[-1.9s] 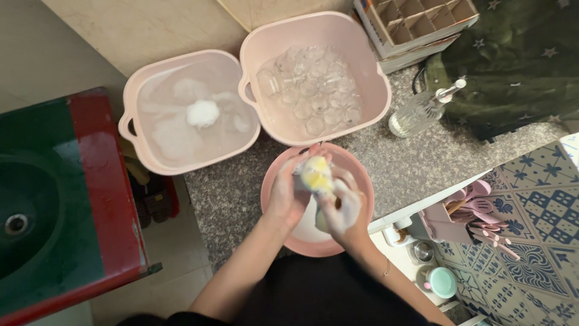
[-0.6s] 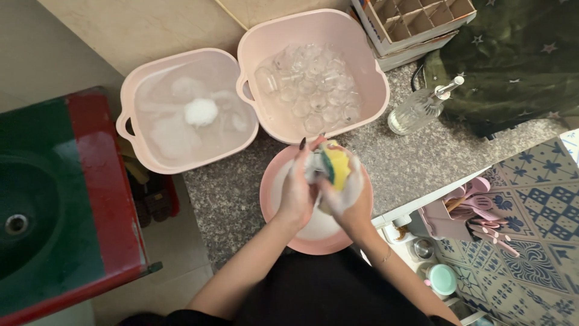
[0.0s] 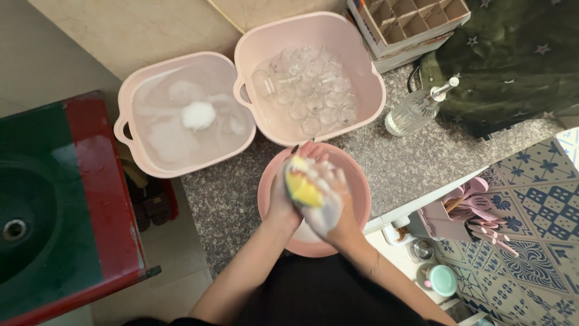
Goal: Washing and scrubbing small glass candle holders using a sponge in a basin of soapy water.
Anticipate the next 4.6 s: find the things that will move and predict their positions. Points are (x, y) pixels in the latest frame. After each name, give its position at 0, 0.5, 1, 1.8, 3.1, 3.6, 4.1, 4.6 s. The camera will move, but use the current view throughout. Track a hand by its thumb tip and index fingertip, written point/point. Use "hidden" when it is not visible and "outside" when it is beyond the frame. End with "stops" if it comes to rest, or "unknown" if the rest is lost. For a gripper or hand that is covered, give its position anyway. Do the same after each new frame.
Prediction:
yellow and green sponge: (304, 185) (305, 193) (328, 170) (307, 191) (319, 198) (314, 185) (316, 191) (320, 189)
small glass candle holder: (292, 174) (297, 170) (311, 175) (281, 171) (302, 177) stops
left hand: (294, 155)/(312, 143) (297, 153)/(315, 145) (297, 158)/(315, 151) (260, 153)/(279, 147) (298, 160)/(298, 154) (290, 159)/(294, 159) (291, 159)/(290, 176) (309, 166)/(304, 167)
right hand: (303, 197)/(307, 170) (309, 197)/(306, 177) (318, 180)/(324, 154) (310, 202)/(312, 182) (310, 180)/(301, 174) (307, 191)/(310, 178) (303, 183)/(305, 173) (310, 182)/(314, 175)

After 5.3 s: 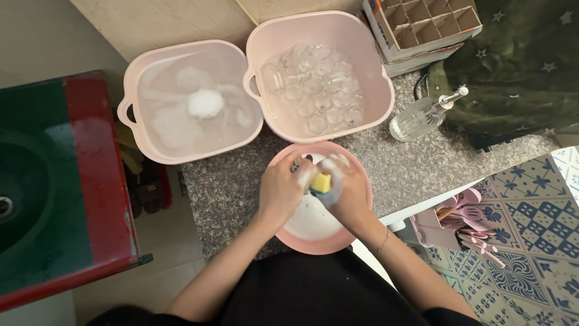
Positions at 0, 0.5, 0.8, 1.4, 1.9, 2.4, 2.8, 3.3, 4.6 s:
yellow and green sponge: (320, 184) (323, 192) (337, 174) (335, 205) (326, 204) (325, 188) (314, 193) (311, 189) (311, 180)
small glass candle holder: (303, 170) (306, 168) (313, 164) (323, 173) (316, 172) (219, 108) (191, 77) hidden hidden
left hand: (308, 161)/(303, 167) (317, 161)/(313, 156) (326, 159)/(312, 160) (333, 185)/(326, 161) (334, 183)/(323, 158) (237, 117)/(224, 97) (210, 81)/(197, 62) (236, 71)/(233, 72) (287, 81)/(285, 55)
right hand: (312, 182)/(317, 172) (314, 181)/(313, 169) (320, 173)/(331, 162) (330, 172)/(322, 151) (319, 181)/(312, 167) (311, 187)/(311, 176) (306, 204)/(309, 184) (312, 201)/(317, 179) (303, 199)/(308, 159)

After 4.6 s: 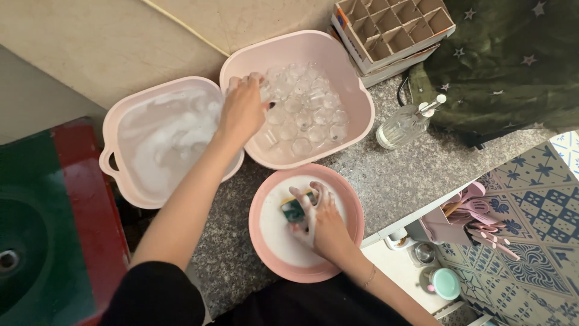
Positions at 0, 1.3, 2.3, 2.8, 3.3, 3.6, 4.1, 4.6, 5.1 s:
yellow and green sponge: (298, 207) (305, 201) (293, 202) (299, 198) (303, 211) (310, 208) (292, 199) (304, 205) (307, 208)
small glass candle holder: (263, 92) (294, 193) (286, 194) (282, 195) (287, 204) (276, 190) (277, 199) (283, 199) (294, 198)
left hand: (265, 109)/(260, 85) (292, 182)/(294, 204) (280, 182)/(293, 200) (271, 177)/(280, 179) (273, 188)/(276, 170) (262, 171)/(276, 180) (264, 179)/(286, 183) (275, 177)/(285, 195) (292, 198)/(288, 200)
right hand: (292, 227)/(292, 187) (304, 214)/(308, 199) (297, 209)/(296, 198) (292, 207)/(289, 195) (297, 208)/(294, 195) (308, 203)/(302, 195) (300, 217)/(299, 181) (304, 218)/(299, 172) (303, 209)/(302, 190)

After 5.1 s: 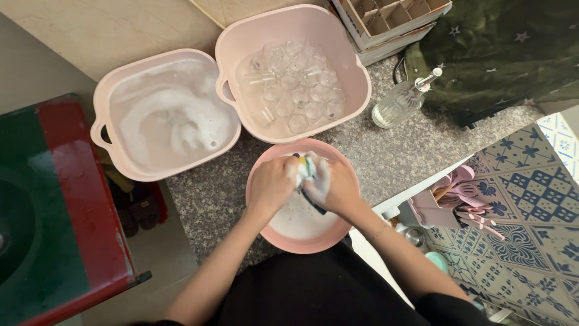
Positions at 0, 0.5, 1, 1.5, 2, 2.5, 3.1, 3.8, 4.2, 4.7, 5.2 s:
yellow and green sponge: (310, 179) (310, 190) (334, 178) (305, 166) (304, 178) (306, 180) (331, 185) (304, 163) (304, 165) (301, 156) (298, 150)
small glass candle holder: (297, 170) (295, 171) (284, 172) (286, 166) (290, 173) (291, 174) (313, 191) (285, 165) (287, 168) (282, 159) (283, 163)
left hand: (295, 170)/(291, 172) (287, 155)/(289, 167) (272, 154)/(287, 168) (272, 151)/(273, 159) (279, 153)/(280, 149) (288, 158)/(286, 161) (308, 167)/(319, 170) (271, 154)/(292, 157) (272, 156)/(286, 145) (269, 150)/(293, 140) (265, 154)/(289, 150)
right hand: (306, 181)/(305, 162) (300, 181)/(300, 159) (324, 165)/(329, 152) (295, 186)/(300, 166) (288, 190)/(291, 171) (292, 191)/(298, 175) (318, 179)/(314, 174) (301, 175)/(300, 150) (303, 174)/(301, 147) (298, 169)/(292, 144) (289, 164)/(284, 142)

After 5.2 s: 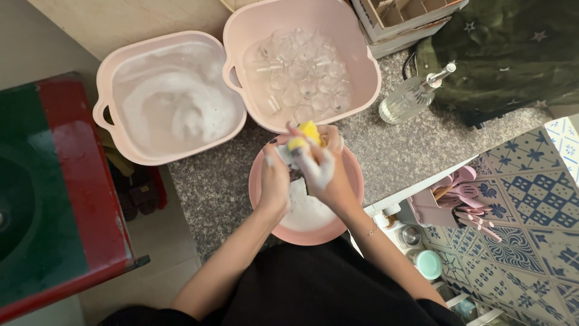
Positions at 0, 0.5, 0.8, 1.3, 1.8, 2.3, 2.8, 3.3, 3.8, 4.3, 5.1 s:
yellow and green sponge: (304, 142) (311, 154) (322, 167) (312, 161) (321, 163) (327, 159) (314, 160) (309, 172) (321, 165) (315, 162) (317, 161)
small glass candle holder: (288, 155) (289, 163) (296, 164) (295, 161) (301, 165) (305, 164) (297, 158) (292, 162) (300, 158) (299, 160) (300, 165)
left hand: (270, 144)/(294, 141) (275, 144)/(295, 149) (289, 149)/(305, 159) (286, 143)/(306, 160) (286, 147)/(306, 153) (292, 150)/(309, 157) (283, 145)/(300, 146) (281, 147)/(299, 153) (283, 142)/(304, 159) (285, 142)/(305, 158) (284, 147)/(311, 144)
right hand: (295, 156)/(291, 133) (305, 169)/(302, 143) (310, 181)/(312, 154) (291, 180)/(299, 148) (308, 159)/(316, 121) (327, 156)/(322, 124) (306, 172)/(314, 130) (310, 180)/(324, 150) (317, 170)/(321, 141) (312, 176)/(316, 140) (311, 175)/(318, 139)

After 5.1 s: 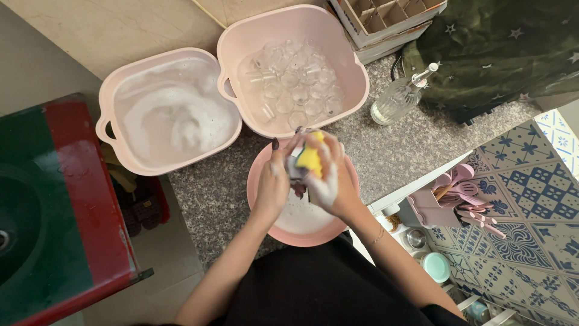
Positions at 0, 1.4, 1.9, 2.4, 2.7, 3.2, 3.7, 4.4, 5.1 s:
yellow and green sponge: (310, 159) (319, 159) (313, 161) (314, 166) (323, 178) (323, 187) (315, 189) (308, 191) (310, 195)
small glass candle holder: (295, 164) (299, 159) (295, 160) (292, 157) (302, 162) (309, 169) (305, 168) (304, 161) (301, 167)
left hand: (277, 148)/(304, 143) (279, 142)/(304, 138) (277, 143)/(303, 136) (305, 141)/(316, 138) (324, 159)/(308, 143) (326, 189)/(319, 141) (322, 182)/(309, 151) (294, 153)/(296, 146) (307, 163)/(299, 148)
right hand: (306, 173)/(309, 137) (311, 173)/(315, 138) (307, 176)/(308, 138) (306, 167)/(312, 128) (333, 150)/(320, 139) (325, 173)/(314, 167) (312, 175)/(305, 163) (304, 168)/(308, 165) (305, 173)/(297, 168)

